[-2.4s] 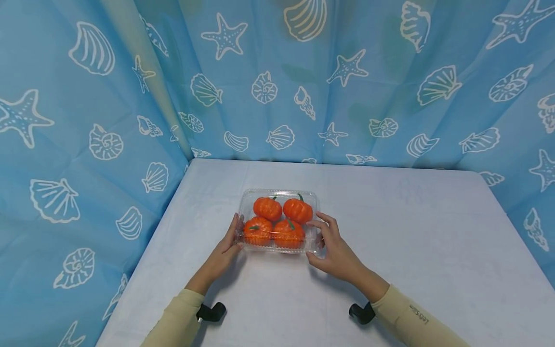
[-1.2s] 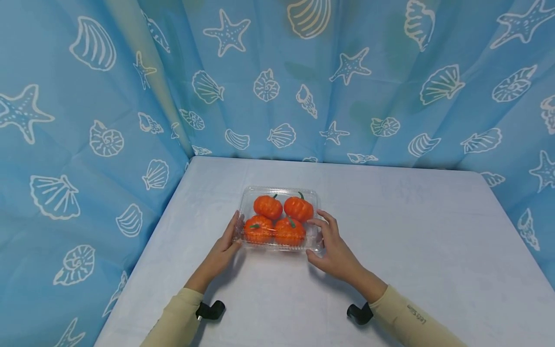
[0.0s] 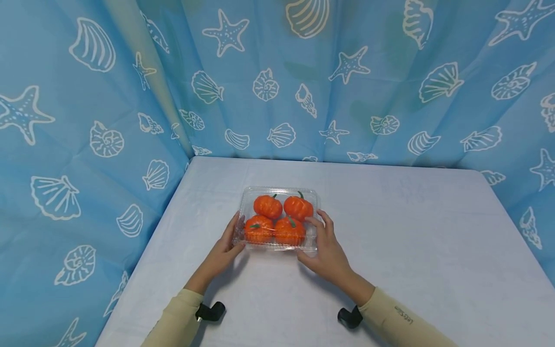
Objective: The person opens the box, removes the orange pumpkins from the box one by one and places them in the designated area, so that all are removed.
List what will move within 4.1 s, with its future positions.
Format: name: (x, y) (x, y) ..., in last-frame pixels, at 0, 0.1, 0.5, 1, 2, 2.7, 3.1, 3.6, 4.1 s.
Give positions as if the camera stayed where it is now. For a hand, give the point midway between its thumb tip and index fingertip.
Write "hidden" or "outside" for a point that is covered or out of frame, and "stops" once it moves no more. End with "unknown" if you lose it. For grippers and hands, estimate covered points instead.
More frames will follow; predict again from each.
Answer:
right hand: (304, 232) (303, 232) (305, 232) (308, 232) (313, 231) (313, 230) stops

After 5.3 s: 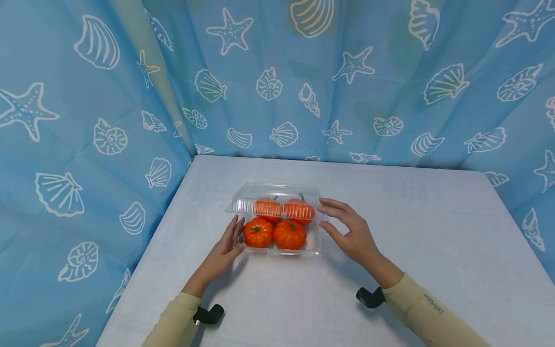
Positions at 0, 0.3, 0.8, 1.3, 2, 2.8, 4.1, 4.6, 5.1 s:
right hand: (322, 215) (322, 208) (324, 199) (322, 195) (328, 170) (327, 161) (322, 181) (321, 185) (321, 187)

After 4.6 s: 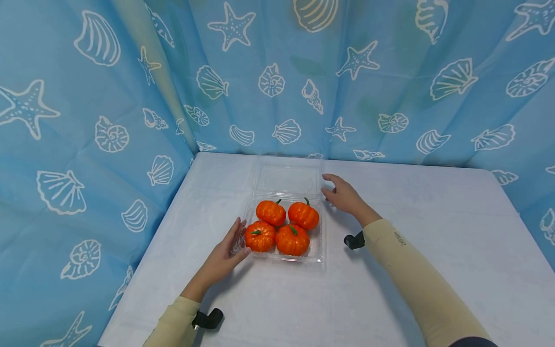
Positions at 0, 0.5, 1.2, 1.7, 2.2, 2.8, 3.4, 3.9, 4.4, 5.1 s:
right hand: (324, 183) (324, 185) (328, 186) (328, 190) (315, 201) (307, 213) stops

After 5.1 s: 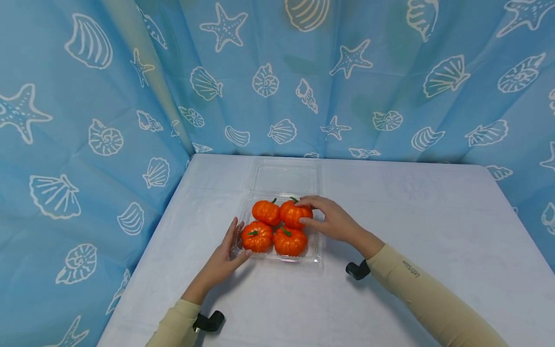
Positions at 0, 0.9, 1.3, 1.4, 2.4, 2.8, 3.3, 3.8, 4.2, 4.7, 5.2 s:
small orange pumpkin: (296, 214) (297, 213) (299, 210) (300, 209) (316, 205) (328, 202) (341, 203) (348, 207) stops
right hand: (301, 212) (300, 214) (303, 212) (303, 211) (319, 208) (331, 206) (343, 207) (349, 210) stops

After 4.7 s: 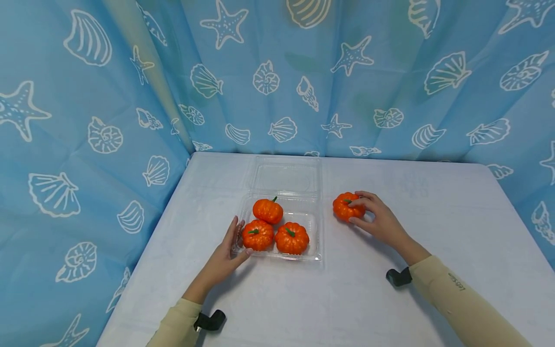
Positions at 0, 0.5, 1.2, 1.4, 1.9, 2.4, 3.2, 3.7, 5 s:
right hand: (351, 211) (354, 209) (353, 208) (354, 206) (349, 202) (335, 203) (309, 221) (296, 231) (297, 229)

